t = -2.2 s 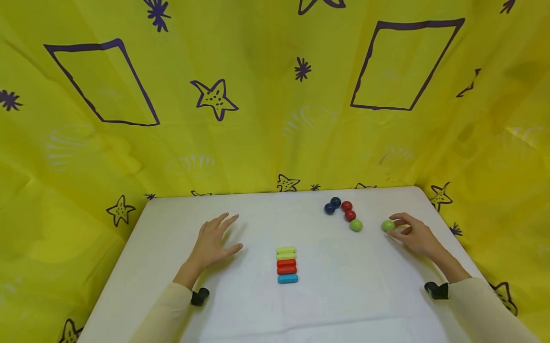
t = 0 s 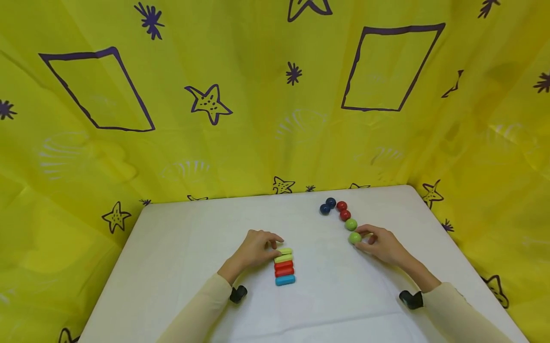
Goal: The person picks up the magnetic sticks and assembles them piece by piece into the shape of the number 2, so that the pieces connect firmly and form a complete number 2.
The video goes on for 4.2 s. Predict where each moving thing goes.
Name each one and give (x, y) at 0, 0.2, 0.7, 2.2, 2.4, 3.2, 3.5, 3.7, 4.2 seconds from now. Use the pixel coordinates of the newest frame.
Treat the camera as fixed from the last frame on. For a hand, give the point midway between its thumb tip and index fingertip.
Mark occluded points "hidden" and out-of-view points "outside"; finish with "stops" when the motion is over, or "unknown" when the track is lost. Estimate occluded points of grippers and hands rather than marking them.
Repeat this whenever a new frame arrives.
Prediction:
green magnetic ball: (355, 238) (354, 239) (352, 239) (343, 242) stops
yellow-green magnetic stick: (284, 252) (283, 251) (284, 249) (329, 245) stops
left hand: (286, 249) (286, 250) (287, 250) (332, 246) (333, 246) (333, 241) (331, 223) (330, 214) (331, 210)
right hand: (360, 240) (358, 240) (358, 240) (349, 244) stops

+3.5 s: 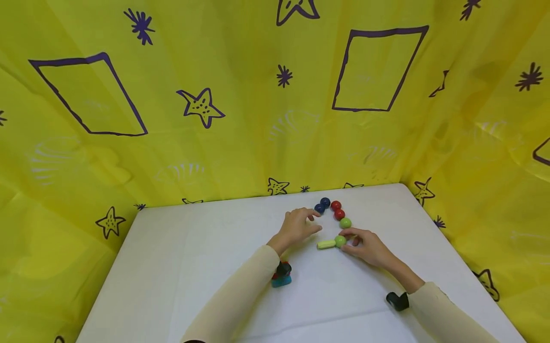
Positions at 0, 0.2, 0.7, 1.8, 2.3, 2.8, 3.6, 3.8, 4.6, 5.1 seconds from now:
green magnetic ball: (340, 242) (340, 241) (340, 241) (340, 242) (340, 241) (340, 241) (340, 241) (339, 241) (310, 233) (297, 222)
yellow-green magnetic stick: (326, 245) (326, 245) (326, 245) (326, 245) (326, 245) (326, 245) (325, 241) (324, 243) (296, 236) (283, 223)
dark blue magnetic ball: (320, 209) (320, 209) (320, 208) (316, 215) (309, 228) (308, 242) (312, 243) (310, 243) (282, 236) (271, 225)
left hand: (325, 222) (324, 214) (325, 210) (322, 216) (314, 231) (313, 245) (316, 246) (315, 246) (287, 237) (275, 226)
right hand: (344, 243) (345, 243) (345, 243) (345, 243) (344, 242) (344, 242) (344, 242) (343, 242) (314, 235) (300, 222)

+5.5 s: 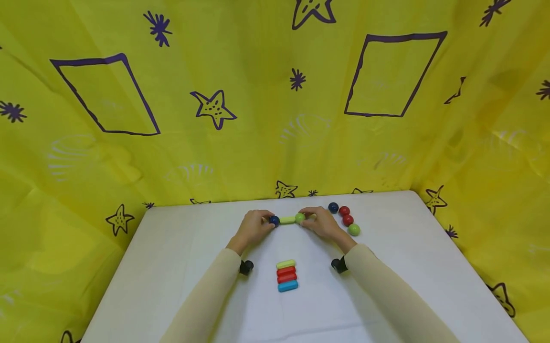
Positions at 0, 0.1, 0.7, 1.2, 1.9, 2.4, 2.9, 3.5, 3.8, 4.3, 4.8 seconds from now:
yellow-green magnetic stick: (286, 264) (286, 264) (286, 264) (286, 264) (286, 264) (286, 264) (284, 264) (284, 264) (286, 262) (294, 250) (306, 239)
right hand: (304, 219) (303, 217) (302, 215) (304, 216) (296, 240) (288, 260) (286, 266) (286, 264) (288, 264) (297, 252) (309, 240)

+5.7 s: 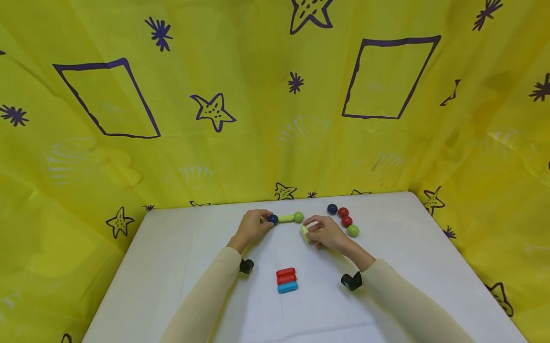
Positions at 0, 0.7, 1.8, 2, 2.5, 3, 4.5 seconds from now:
right hand: (309, 231) (307, 227) (305, 224) (305, 224) (305, 226) (319, 231) (357, 231)

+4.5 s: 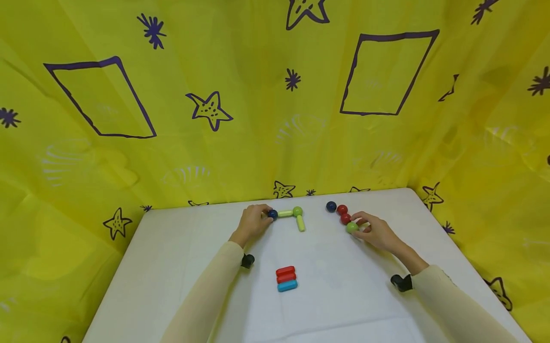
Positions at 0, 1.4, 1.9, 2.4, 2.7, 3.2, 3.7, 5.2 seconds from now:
green magnetic ball: (352, 228) (344, 232) (323, 236) (307, 236) stops
left hand: (277, 215) (276, 214) (276, 214) (276, 213) (280, 212) (298, 213) (306, 223) (306, 226)
right hand: (356, 228) (348, 234) (327, 237) (312, 238) stops

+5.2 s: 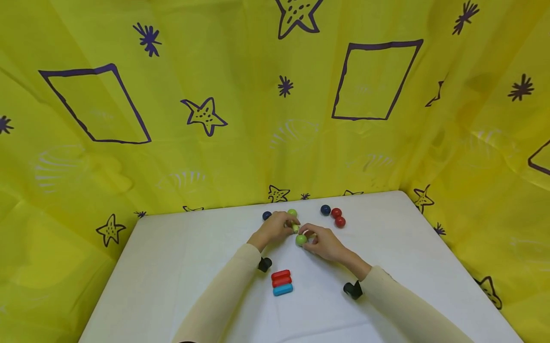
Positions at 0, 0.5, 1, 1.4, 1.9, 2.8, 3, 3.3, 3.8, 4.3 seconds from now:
left hand: (300, 229) (300, 228) (300, 228) (293, 228) (282, 245) (288, 269) (288, 270) (286, 271) (286, 273) (285, 269)

